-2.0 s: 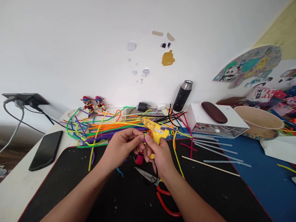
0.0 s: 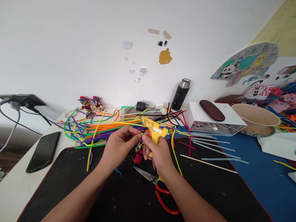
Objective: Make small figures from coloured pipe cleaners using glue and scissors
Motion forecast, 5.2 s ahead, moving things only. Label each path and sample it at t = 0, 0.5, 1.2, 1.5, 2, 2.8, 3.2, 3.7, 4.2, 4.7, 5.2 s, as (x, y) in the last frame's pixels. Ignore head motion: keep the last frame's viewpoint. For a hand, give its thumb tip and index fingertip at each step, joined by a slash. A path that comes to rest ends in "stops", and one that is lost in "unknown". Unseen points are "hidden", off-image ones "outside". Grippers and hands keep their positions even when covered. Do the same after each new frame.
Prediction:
small yellow-green pipe cleaner piece: (142, 134) (141, 135) (142, 135) (142, 135) (142, 136) (141, 139) stops
left hand: (144, 135)/(139, 136) (143, 136)/(139, 137) (144, 136)/(140, 138) (145, 135)/(141, 136) (146, 136)/(142, 138) (144, 140)/(140, 140) stops

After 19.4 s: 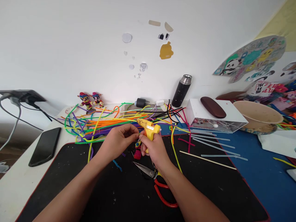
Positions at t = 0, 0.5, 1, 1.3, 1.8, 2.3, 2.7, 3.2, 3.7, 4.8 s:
left hand: (140, 134)/(138, 136) (140, 135)/(139, 137) (139, 134)/(138, 137) (137, 134)/(137, 136) (137, 132)/(136, 134) (134, 131)/(135, 132) (133, 132)/(135, 133) (131, 132)/(133, 133) (134, 136)/(133, 137) (135, 134)/(133, 139)

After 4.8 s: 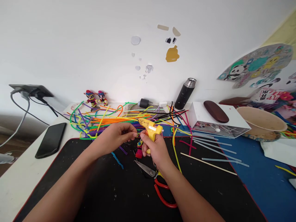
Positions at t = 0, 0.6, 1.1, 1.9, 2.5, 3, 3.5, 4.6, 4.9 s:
yellow hot glue gun: (151, 129) (151, 130) (154, 128) (159, 126) (154, 128) (151, 129) (151, 129) (153, 129) (133, 143)
small yellow-green pipe cleaner piece: (138, 134) (140, 134) (142, 140) (141, 136) (140, 133) (139, 135) (139, 134) (115, 115) (94, 110)
left hand: (138, 133)/(136, 138) (141, 133)/(137, 139) (144, 141)/(137, 149) (121, 118)/(124, 120) (141, 133)/(140, 137) (141, 136)/(138, 140) (141, 135)/(137, 139) (117, 115)/(113, 122) (91, 106)/(91, 116)
right hand: (140, 133)/(141, 135) (139, 134)/(141, 136) (142, 132)/(143, 136) (147, 128)/(148, 131) (143, 132)/(144, 134) (140, 134)/(141, 137) (140, 134)/(140, 137) (143, 130)/(141, 135) (122, 149)/(124, 151)

